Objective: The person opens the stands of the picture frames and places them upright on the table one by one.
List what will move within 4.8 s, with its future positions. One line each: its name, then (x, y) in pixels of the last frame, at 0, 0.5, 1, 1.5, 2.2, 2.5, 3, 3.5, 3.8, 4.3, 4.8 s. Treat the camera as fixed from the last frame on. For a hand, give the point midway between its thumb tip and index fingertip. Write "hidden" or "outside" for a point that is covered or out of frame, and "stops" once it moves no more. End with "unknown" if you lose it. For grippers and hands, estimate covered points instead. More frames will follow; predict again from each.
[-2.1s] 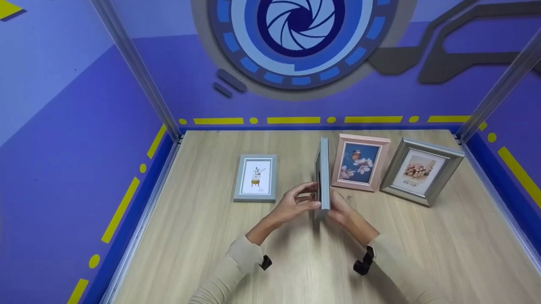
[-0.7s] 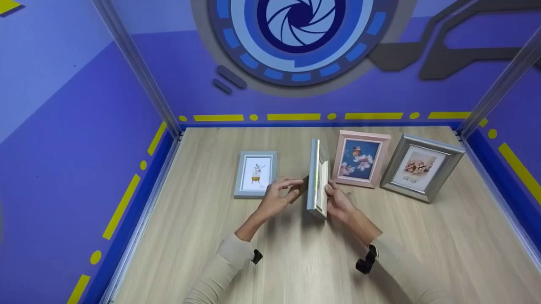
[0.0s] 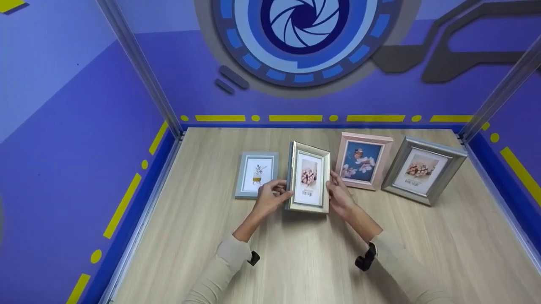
gold picture frame with bouquet photo: (309, 177) (305, 175) (305, 170) (306, 162) stops
left hand: (294, 192) (286, 190) (286, 185) (287, 177) (289, 172) (288, 172) (289, 173) (259, 184) (243, 187) (241, 188) (245, 193)
right hand: (330, 180) (331, 175) (330, 171) (330, 168) (330, 165) (330, 165) (333, 170) (315, 196) (293, 202) (279, 192) (276, 187)

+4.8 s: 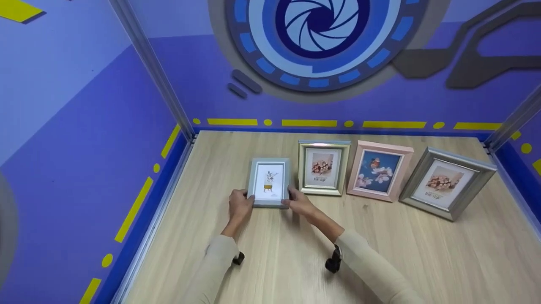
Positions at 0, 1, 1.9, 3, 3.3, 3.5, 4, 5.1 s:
light blue picture frame with plant print: (269, 182) (268, 187) (275, 177) (327, 175) (335, 176) (338, 174) (347, 175) (343, 178)
left hand: (255, 200) (254, 203) (259, 198) (316, 196) (328, 196) (335, 197) (344, 201) (330, 200)
right hand: (288, 195) (295, 191) (301, 183) (343, 176) (345, 176) (344, 177) (340, 184) (342, 183)

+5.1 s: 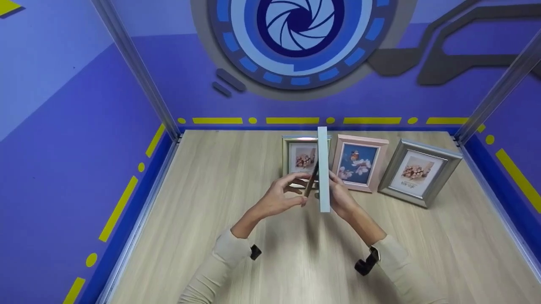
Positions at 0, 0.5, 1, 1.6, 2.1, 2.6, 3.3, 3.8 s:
light blue picture frame with plant print: (324, 169) (328, 170) (318, 172) (303, 179) (287, 184) (274, 188) (257, 176) (255, 172)
left hand: (312, 190) (303, 185) (309, 185) (293, 195) (274, 197) (259, 197) (243, 188) (242, 183)
right hand: (324, 175) (325, 179) (326, 175) (320, 178) (312, 183) (301, 187) (282, 180) (278, 176)

